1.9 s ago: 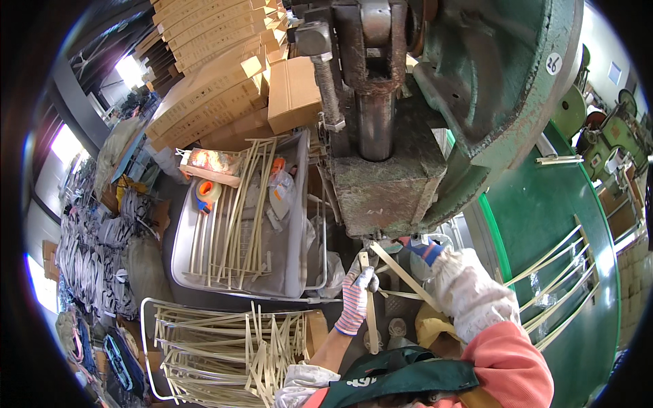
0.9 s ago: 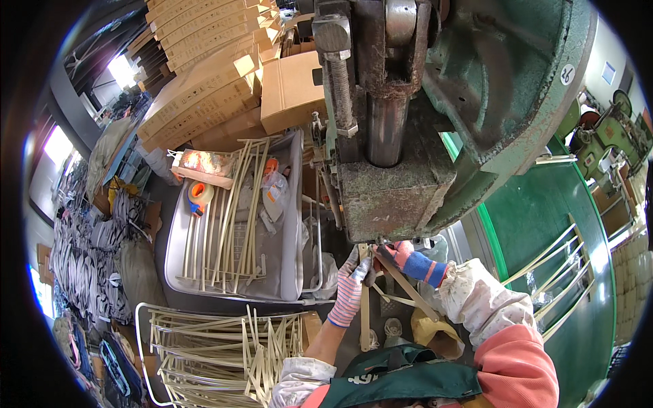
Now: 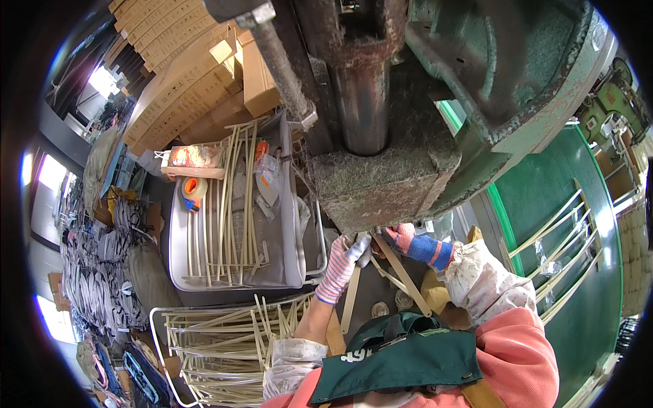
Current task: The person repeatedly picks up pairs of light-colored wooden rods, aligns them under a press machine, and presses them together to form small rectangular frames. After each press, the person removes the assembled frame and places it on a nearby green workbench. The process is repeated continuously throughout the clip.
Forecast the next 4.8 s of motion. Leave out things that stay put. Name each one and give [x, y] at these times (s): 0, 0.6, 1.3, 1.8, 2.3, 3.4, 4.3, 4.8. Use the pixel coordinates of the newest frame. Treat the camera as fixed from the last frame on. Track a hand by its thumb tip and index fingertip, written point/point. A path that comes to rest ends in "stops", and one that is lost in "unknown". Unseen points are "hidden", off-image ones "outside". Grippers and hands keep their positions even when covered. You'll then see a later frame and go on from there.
cream folding rod frame: [377, 273] [378, 269] [373, 265] [374, 261] [374, 255] [380, 255] [400, 379] outside
small dark hand tool: [388, 238] [385, 237] [393, 234] [388, 234] [408, 269] [430, 250] [459, 365] hidden
left hand: [366, 238]/[367, 242] [366, 239]/[368, 230] [371, 239]/[374, 246] [371, 237]/[376, 232] [362, 288]/[364, 280] [339, 280]/[342, 286] outside/[427, 398] outside
right hand: [381, 227]/[379, 224] [373, 231]/[369, 232] [379, 227]/[372, 237] [386, 246]/[379, 223] [401, 260]/[400, 266] [422, 247]/[417, 252] [441, 370]/[445, 351] [511, 391]/[511, 351]

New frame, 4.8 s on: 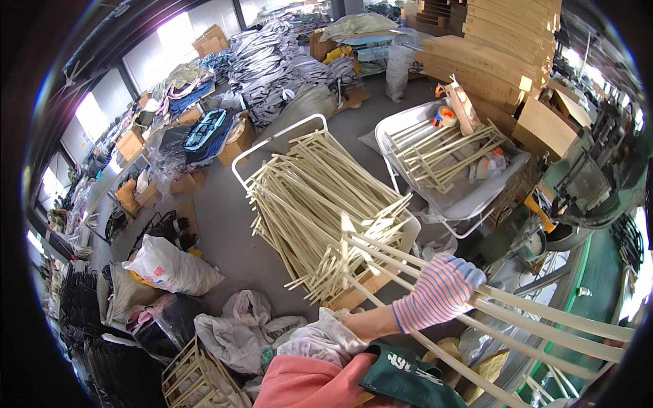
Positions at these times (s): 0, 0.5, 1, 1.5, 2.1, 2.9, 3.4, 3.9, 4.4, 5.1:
cream folding rod frame: [474, 311] [327, 211] [324, 211] hidden hidden hidden hidden hidden hidden hidden
cream folding rod frame: [554, 388] [554, 388] [554, 388] [554, 388] [569, 389] hidden hidden hidden hidden hidden
clear plastic wrap strip: [541, 395] [541, 395] [541, 395] [541, 395] [541, 395] [579, 402] [582, 373] hidden outside outside
left hand: [471, 293]/[472, 281] [346, 199]/[343, 193] [296, 188]/[276, 192] [358, 176]/[348, 165] [505, 300]/[516, 284] [526, 363]/[536, 360] [559, 364]/[563, 361] unknown
right hand: [562, 342]/[573, 315] [394, 284]/[390, 279] [363, 243]/[367, 248] [497, 345]/[502, 347] [564, 367]/[565, 372] unknown

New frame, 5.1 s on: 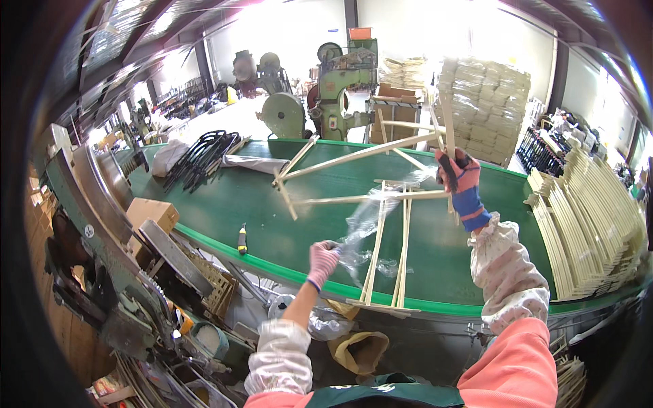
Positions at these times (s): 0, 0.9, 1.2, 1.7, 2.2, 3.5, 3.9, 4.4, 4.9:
cream folding rod frame: [377, 168] [401, 144] [387, 155] [369, 177] [268, 338] [229, 384] [223, 387] [226, 396] [237, 389]
clear plastic wrap strip: [367, 217] [358, 209] [343, 242] stops
small dark hand tool: [449, 172] [502, 167] [477, 172] [502, 193] [359, 288] [246, 378] [238, 365] [273, 400] [262, 387]
left hand: [342, 250]/[341, 252] [355, 208]/[343, 189] [357, 211]/[329, 211] [330, 258]/[319, 250] [294, 339]/[240, 334] [206, 370]/[216, 371] [200, 378]/[210, 378] [207, 407]/outside outside/[242, 407]
right hand: [437, 152]/[439, 157] [493, 143]/[492, 142] [467, 153]/[471, 152] [497, 161]/[498, 154] [330, 304]/[325, 278] [240, 383]/[235, 383] [228, 371]/[226, 375] [262, 404]/[258, 403] [248, 385]/[242, 375]

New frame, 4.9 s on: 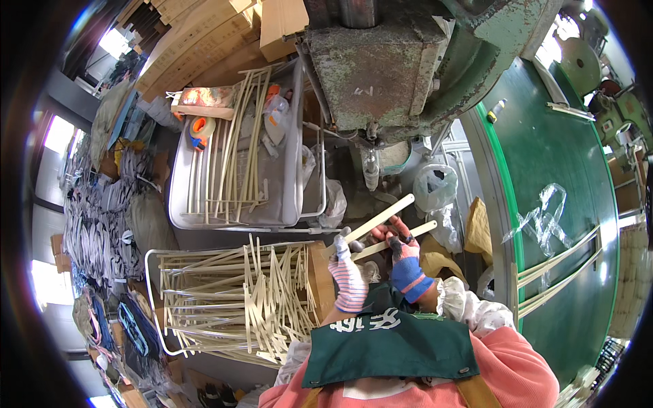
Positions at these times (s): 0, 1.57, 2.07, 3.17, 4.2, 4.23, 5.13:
cream folding rod frame: [380, 233] [390, 207] [367, 208] [375, 198] [365, 190] [368, 192] [371, 182]
small dark hand tool: [396, 248] hidden hidden [392, 164] [387, 167] [390, 166] [420, 202]
left hand: [340, 237]/[353, 244] [373, 170]/[373, 172] [333, 170]/[346, 172] [373, 169]/[378, 161] [349, 198]/[354, 200] [347, 200]/[352, 203] [335, 190]/[331, 205]
right hand: [388, 233]/[391, 217] [405, 169]/[398, 164] [375, 152]/[374, 149] [388, 151]/[379, 142] [389, 186]/[388, 157] [392, 187]/[390, 160] [407, 189]/[411, 202]

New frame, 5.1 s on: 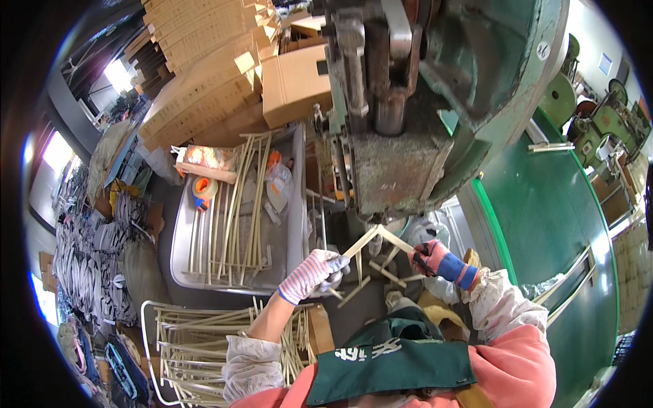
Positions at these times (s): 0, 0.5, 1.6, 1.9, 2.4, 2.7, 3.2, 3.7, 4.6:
cream folding rod frame: [377, 250] [379, 249] [347, 314] [309, 346] [449, 325] [433, 332] [395, 267] [395, 269] [394, 278]
small dark hand tool: [421, 263] [418, 265] hidden hidden hidden [482, 298] [432, 269] hidden hidden
left hand: [347, 260]/[343, 273] [348, 261]/[344, 272] [307, 287]/[294, 284] [138, 318]/[141, 312] [342, 374]/[336, 372] [433, 347]/[434, 329] [387, 236]/[384, 256] [386, 239]/[386, 246] [374, 275]/[368, 258]
right hand: [409, 254]/[413, 264] [408, 255]/[413, 265] [426, 277]/[414, 278] [462, 258]/[456, 255] [536, 263]/[529, 257] [466, 300]/[465, 295] [418, 258]/[415, 261] [397, 221]/[396, 217] [388, 221]/[381, 218]

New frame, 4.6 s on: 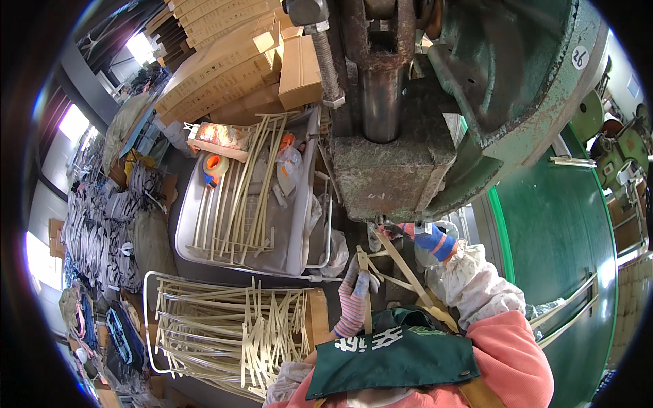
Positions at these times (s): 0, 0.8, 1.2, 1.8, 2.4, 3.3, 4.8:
cream folding rod frame: [388, 280] [389, 277] [388, 272] [381, 266] [374, 265] [374, 260] [378, 252]
small dark hand tool: hidden [390, 243] [394, 238] [395, 239] [393, 242] [394, 233] [430, 258]
left hand: [368, 275]/[365, 255] [369, 245]/[371, 229] [370, 242]/[372, 226] [370, 240]/[375, 227] [369, 241]/[374, 241] [376, 234]/[377, 221] [337, 267]/[336, 269]
right hand: [393, 218]/[386, 214] [379, 228]/[378, 242] [379, 223]/[380, 242] [383, 228]/[378, 243] [382, 229]/[375, 251] [390, 245]/[387, 220] [427, 257]/[423, 253]

